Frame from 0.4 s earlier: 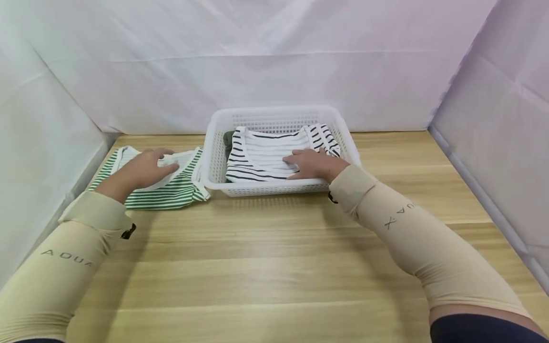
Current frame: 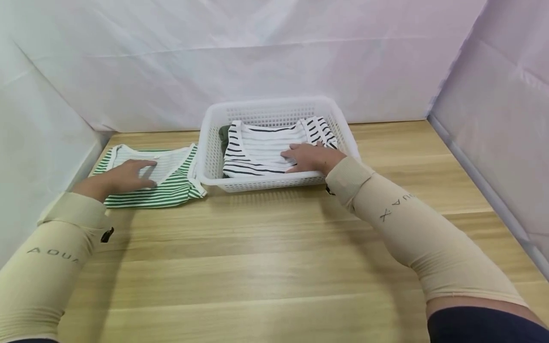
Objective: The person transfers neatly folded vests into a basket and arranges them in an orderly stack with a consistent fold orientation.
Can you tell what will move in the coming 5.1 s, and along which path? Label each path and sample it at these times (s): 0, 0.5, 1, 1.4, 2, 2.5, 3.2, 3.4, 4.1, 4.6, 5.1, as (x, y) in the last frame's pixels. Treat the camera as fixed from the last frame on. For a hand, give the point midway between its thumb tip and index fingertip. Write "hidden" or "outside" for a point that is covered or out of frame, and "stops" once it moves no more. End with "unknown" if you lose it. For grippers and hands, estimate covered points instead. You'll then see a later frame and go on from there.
green-and-white striped vest: (146, 177) (147, 178) (146, 186) (146, 196) (150, 208) (159, 220) (171, 233) (176, 235) (188, 239) (199, 241) (213, 242)
left hand: (153, 172) (155, 175) (154, 184) (153, 192) (158, 205) (165, 218) (182, 233) (188, 235) (200, 237) (211, 239) (217, 237)

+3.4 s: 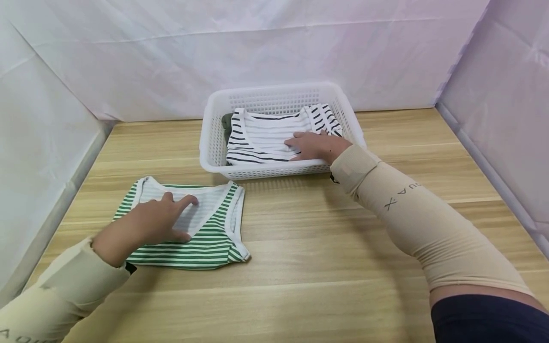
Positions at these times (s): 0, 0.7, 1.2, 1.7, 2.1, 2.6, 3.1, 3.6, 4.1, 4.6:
green-and-white striped vest: (181, 225) (192, 229) (203, 230) (217, 232) (226, 231) (242, 230) (261, 228) (272, 226) (279, 226) (283, 225)
left hand: (193, 225) (205, 227) (215, 228) (221, 227) (231, 227) (248, 225) (267, 224) (276, 221) (284, 222) (288, 222)

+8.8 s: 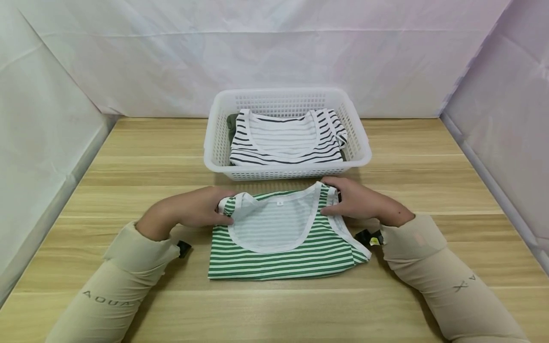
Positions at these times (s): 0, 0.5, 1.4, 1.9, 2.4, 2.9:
green-and-white striped vest: (282, 234) (283, 232) (283, 238) (283, 232) (284, 225) (287, 200)
left hand: (239, 217) (239, 220) (241, 228) (243, 222) (246, 213) (237, 190)
right hand: (317, 202) (317, 199) (320, 225) (315, 211) (323, 211) (333, 183)

